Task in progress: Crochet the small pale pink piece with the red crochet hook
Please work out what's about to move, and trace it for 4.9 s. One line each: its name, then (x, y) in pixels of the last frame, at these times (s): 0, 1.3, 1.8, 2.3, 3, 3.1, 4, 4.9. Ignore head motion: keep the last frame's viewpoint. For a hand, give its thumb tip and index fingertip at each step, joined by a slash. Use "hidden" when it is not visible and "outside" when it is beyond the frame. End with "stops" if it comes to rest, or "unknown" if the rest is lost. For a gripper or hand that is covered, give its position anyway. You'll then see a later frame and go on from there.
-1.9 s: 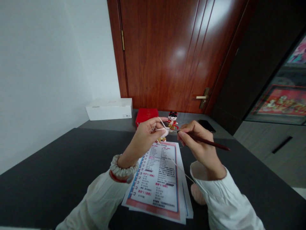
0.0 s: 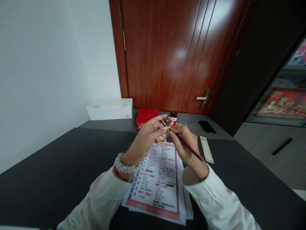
dark red crochet hook: (185, 144) (196, 145) (196, 145) (196, 138) (194, 145) (189, 147) (191, 147) (189, 145)
small pale pink crocheted piece: (165, 131) (160, 145) (158, 147) (164, 140) (163, 133) (163, 131) (161, 130) (164, 136)
left hand: (170, 129)/(169, 115) (161, 143)/(170, 134) (160, 145)/(170, 138) (168, 139)/(171, 127) (166, 131)/(168, 121) (166, 130)/(168, 120) (164, 129)/(167, 120) (167, 134)/(171, 121)
right hand: (169, 135)/(169, 136) (180, 146)/(182, 146) (180, 148)/(184, 147) (181, 137)/(185, 139) (175, 139)/(177, 142) (172, 137)/(174, 142) (174, 140)/(176, 145) (173, 139)/(174, 140)

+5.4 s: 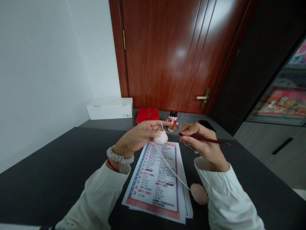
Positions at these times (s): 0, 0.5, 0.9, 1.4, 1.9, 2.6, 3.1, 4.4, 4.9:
dark red crochet hook: (200, 138) (202, 134) (203, 138) (187, 145) (180, 149) (193, 134) (197, 137) (202, 137) (200, 134)
small pale pink crocheted piece: (161, 137) (165, 137) (165, 132) (168, 124) (167, 122) (168, 129) (164, 130) (164, 131) (165, 128)
left hand: (164, 135)/(171, 125) (168, 135)/(173, 122) (169, 130)/(171, 120) (167, 123)/(171, 112) (170, 120)/(169, 108) (174, 125)/(173, 112) (167, 128)/(169, 115) (168, 129)/(170, 122) (168, 127)/(169, 115)
right hand: (182, 139)/(185, 139) (184, 135)/(188, 136) (181, 133)/(185, 136) (173, 130)/(172, 135) (170, 131)/(167, 134) (174, 128)/(176, 130) (180, 134)/(182, 135) (180, 132)/(184, 135) (180, 130)/(184, 134)

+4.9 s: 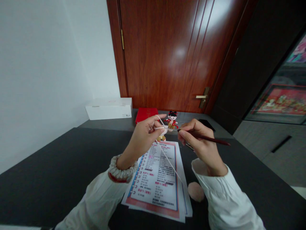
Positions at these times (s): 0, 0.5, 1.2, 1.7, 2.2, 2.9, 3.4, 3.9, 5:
dark red crochet hook: (199, 136) (187, 147) (180, 152) (198, 139) (190, 130) (199, 138) (200, 140) (198, 135) (198, 138)
small pale pink crocheted piece: (164, 130) (164, 126) (165, 124) (162, 129) (167, 133) (162, 134) (160, 143) (163, 143) (164, 129)
left hand: (167, 129)/(167, 116) (167, 125)/(167, 112) (169, 121)/(167, 109) (166, 128)/(169, 118) (173, 131)/(174, 120) (165, 132)/(169, 120) (162, 139)/(170, 130) (165, 141)/(172, 133) (167, 127)/(168, 116)
right hand: (179, 133)/(183, 137) (172, 135)/(172, 139) (168, 133)/(164, 134) (179, 133)/(181, 138) (177, 127)/(180, 132) (181, 136)/(183, 137) (182, 142)/(185, 142) (185, 136)/(190, 139) (177, 131)/(179, 135)

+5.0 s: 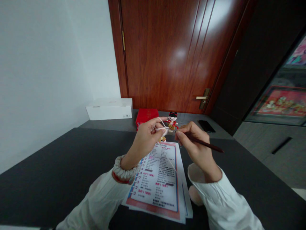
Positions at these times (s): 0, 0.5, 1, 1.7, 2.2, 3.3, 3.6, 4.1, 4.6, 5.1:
dark red crochet hook: (197, 141) (189, 157) (188, 147) (192, 140) (193, 142) (200, 143) (201, 146) (193, 138) (198, 137) (199, 141)
small pale pink crocheted piece: (164, 132) (165, 134) (162, 130) (167, 132) (165, 134) (162, 144) (161, 146) (165, 145) (166, 139) (164, 135)
left hand: (168, 130)/(169, 119) (171, 131)/(172, 121) (165, 128)/(167, 118) (171, 129)/(172, 116) (169, 131)/(171, 120) (165, 142)/(172, 131) (162, 144)/(171, 136) (167, 144)/(172, 136) (170, 139)/(173, 129) (169, 133)/(172, 128)
right hand: (177, 134)/(179, 139) (171, 139)/(166, 141) (173, 139)/(174, 146) (174, 132)/(176, 135) (176, 135)/(178, 137) (182, 142)/(186, 143) (183, 147)/(187, 146) (184, 138)/(188, 140) (182, 135)/(186, 138) (179, 136)/(182, 140)

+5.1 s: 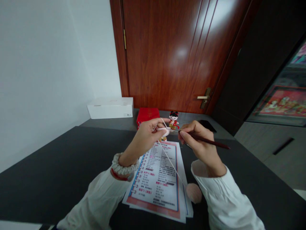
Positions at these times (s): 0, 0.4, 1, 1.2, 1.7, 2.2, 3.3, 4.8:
dark red crochet hook: (201, 139) (185, 148) (186, 153) (195, 144) (192, 132) (192, 139) (204, 140) (166, 112)
small pale pink crocheted piece: (165, 132) (168, 127) (164, 126) (164, 128) (168, 133) (167, 132) (163, 144) (147, 121)
left hand: (170, 131)/(173, 126) (173, 127)/(175, 119) (169, 124)/(168, 112) (168, 127)/(169, 118) (173, 131)/(174, 118) (170, 129)/(172, 118) (165, 142)/(173, 135) (150, 116)/(149, 118)
right hand: (181, 133)/(183, 138) (172, 136)/(169, 140) (170, 136)/(166, 141) (177, 137)/(178, 141) (178, 130)/(181, 133) (177, 134)/(178, 135) (187, 143)/(191, 141) (188, 201)/(181, 180)

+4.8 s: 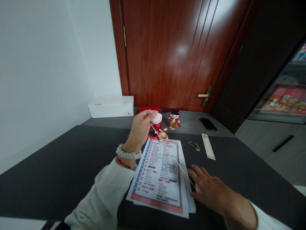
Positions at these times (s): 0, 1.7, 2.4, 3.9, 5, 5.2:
dark red crochet hook: (174, 109) hidden (95, 100) (208, 130) (205, 147) (199, 146)
small pale pink crocheted piece: (156, 118) outside (77, 133) (178, 131) (175, 127) (178, 127)
pale pink yarn ball: (198, 188) (146, 120) stops
right hand: (194, 194)/(186, 175) (110, 112)/(110, 115) unknown

